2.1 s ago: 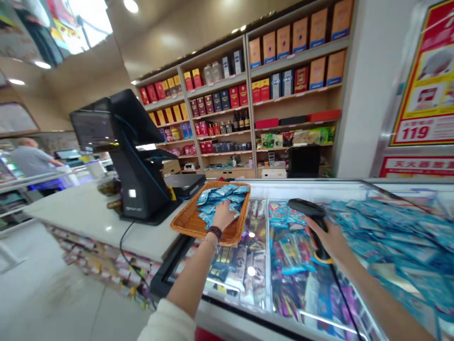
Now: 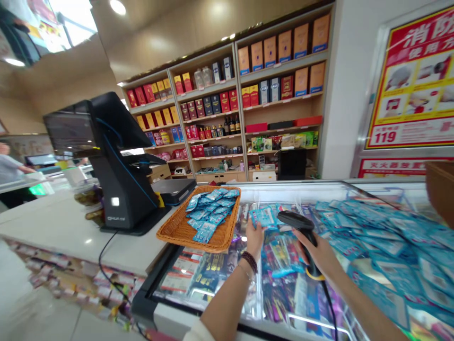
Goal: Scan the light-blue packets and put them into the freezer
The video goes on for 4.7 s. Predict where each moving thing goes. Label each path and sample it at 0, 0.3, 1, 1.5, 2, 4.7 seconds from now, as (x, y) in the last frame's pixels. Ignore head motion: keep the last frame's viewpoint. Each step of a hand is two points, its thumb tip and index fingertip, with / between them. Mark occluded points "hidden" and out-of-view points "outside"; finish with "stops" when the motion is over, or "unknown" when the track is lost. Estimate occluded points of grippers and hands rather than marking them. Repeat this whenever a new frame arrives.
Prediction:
black and yellow barcode scanner: (304, 234) (412, 241) outside (292, 222) (289, 231) (308, 233)
light-blue packet: (262, 218) (304, 221) hidden hidden hidden hidden
light-blue packet: hidden hidden hidden hidden (206, 213) (260, 221)
left hand: (262, 218)/(260, 215) (307, 220)/(299, 224) (336, 220)/(334, 211) (214, 221)/(212, 211) (208, 216)/(203, 214) (264, 228)/(259, 224)
right hand: (293, 229)/(301, 246) (385, 231)/(395, 251) (423, 238)/(436, 263) (279, 220)/(286, 230) (278, 228)/(283, 238) (296, 228)/(304, 243)

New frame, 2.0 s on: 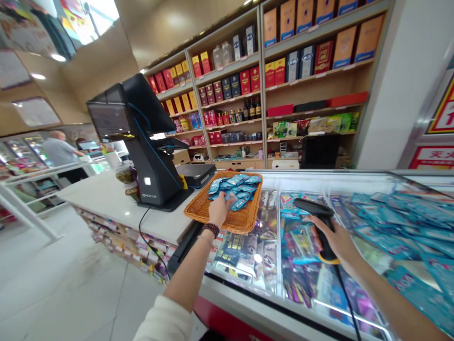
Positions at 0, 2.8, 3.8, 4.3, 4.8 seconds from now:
black and yellow barcode scanner: (322, 221) (348, 224) outside (332, 211) (325, 220)
light-blue packet: (228, 196) (284, 208) hidden hidden hidden
left hand: (231, 199)/(226, 197) (290, 215)/(283, 211) (384, 207)/(382, 190) (240, 201)/(238, 193) (228, 210)/(214, 195)
right hand: (309, 216)/(313, 226) (334, 218)/(341, 234) outside (316, 205)/(322, 214) (309, 217)/(318, 230)

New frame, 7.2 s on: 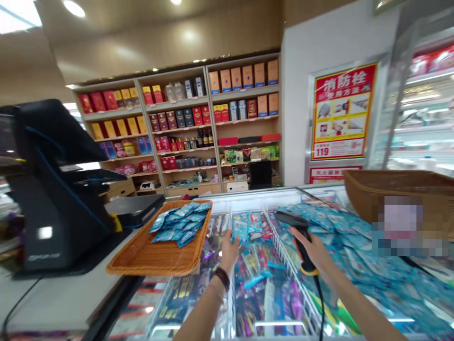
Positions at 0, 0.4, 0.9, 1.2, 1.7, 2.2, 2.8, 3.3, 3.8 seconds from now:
black and yellow barcode scanner: (300, 234) (379, 237) (374, 238) (311, 225) (247, 239) (252, 239) (254, 239) (255, 240) (269, 235)
light-blue packet: (240, 231) (297, 227) hidden hidden hidden hidden hidden hidden hidden
light-blue packet: hidden hidden hidden hidden hidden hidden (185, 233) (186, 230) (231, 223)
left hand: (242, 235)/(238, 233) (297, 230)/(293, 225) (291, 224)/(291, 213) (227, 218)/(229, 209) (189, 245)/(183, 228) (178, 254)/(184, 245) (194, 245)/(190, 234) (188, 229)/(183, 232) (232, 225)/(228, 224)
right hand: (288, 228)/(293, 239) (358, 229)/(369, 245) (355, 229)/(361, 242) (299, 220)/(304, 229) (237, 237)/(244, 245) (241, 239)/(248, 249) (244, 238)/(250, 247) (246, 237)/(249, 245) (259, 230)/(265, 244)

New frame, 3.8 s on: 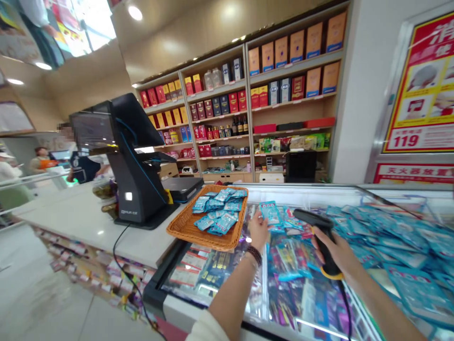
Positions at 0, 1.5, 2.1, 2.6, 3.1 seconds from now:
black and yellow barcode scanner: (321, 234) outside (441, 259) (305, 229) (310, 235)
light-blue packet: (270, 213) (372, 226) hidden hidden hidden
left hand: (272, 216)/(266, 214) (373, 231)/(365, 225) (325, 220)/(326, 207) (219, 218)/(216, 212) unknown
right hand: (309, 226)/(315, 242) outside (411, 243)/(423, 261) (295, 222)/(298, 230) (296, 231)/(301, 240)

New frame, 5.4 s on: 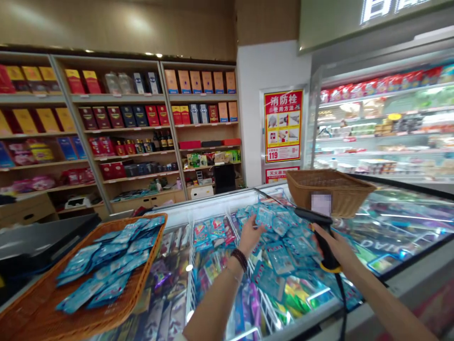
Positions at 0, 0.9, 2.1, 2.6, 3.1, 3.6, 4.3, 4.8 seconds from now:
black and yellow barcode scanner: (321, 230) hidden (215, 249) (212, 255) (214, 253) (281, 225) (301, 229) (221, 237)
light-blue packet: hidden hidden (189, 244) (182, 248) (183, 248) (220, 232) hidden hidden
left hand: (267, 224)/(261, 217) (127, 263)/(129, 252) (187, 247)/(185, 243) (181, 250)/(179, 244) (180, 252)/(179, 250) (219, 234)/(216, 237) (247, 218)/(241, 209) (137, 260)/(130, 249)

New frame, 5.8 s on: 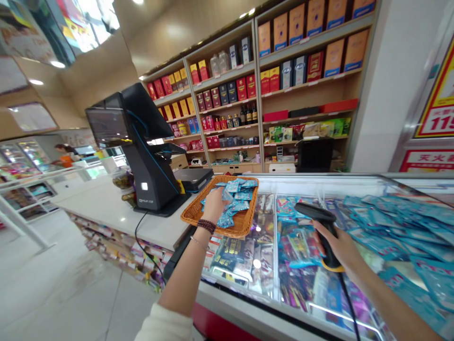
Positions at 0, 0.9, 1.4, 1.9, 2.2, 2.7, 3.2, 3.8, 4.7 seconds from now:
black and yellow barcode scanner: (323, 226) (318, 229) (319, 229) (390, 231) outside outside (344, 218) (320, 228) (324, 229)
light-blue packet: hidden (278, 210) (278, 209) (293, 210) (360, 214) hidden hidden hidden hidden
light-blue packet: hidden hidden hidden hidden hidden hidden hidden (227, 207) (281, 210)
right hand: (309, 223)/(315, 229) (307, 224)/(314, 242) (307, 225)/(315, 242) (371, 221)/(376, 235) outside outside (329, 210)/(335, 223) (307, 222)/(310, 229) (312, 224)/(313, 232)

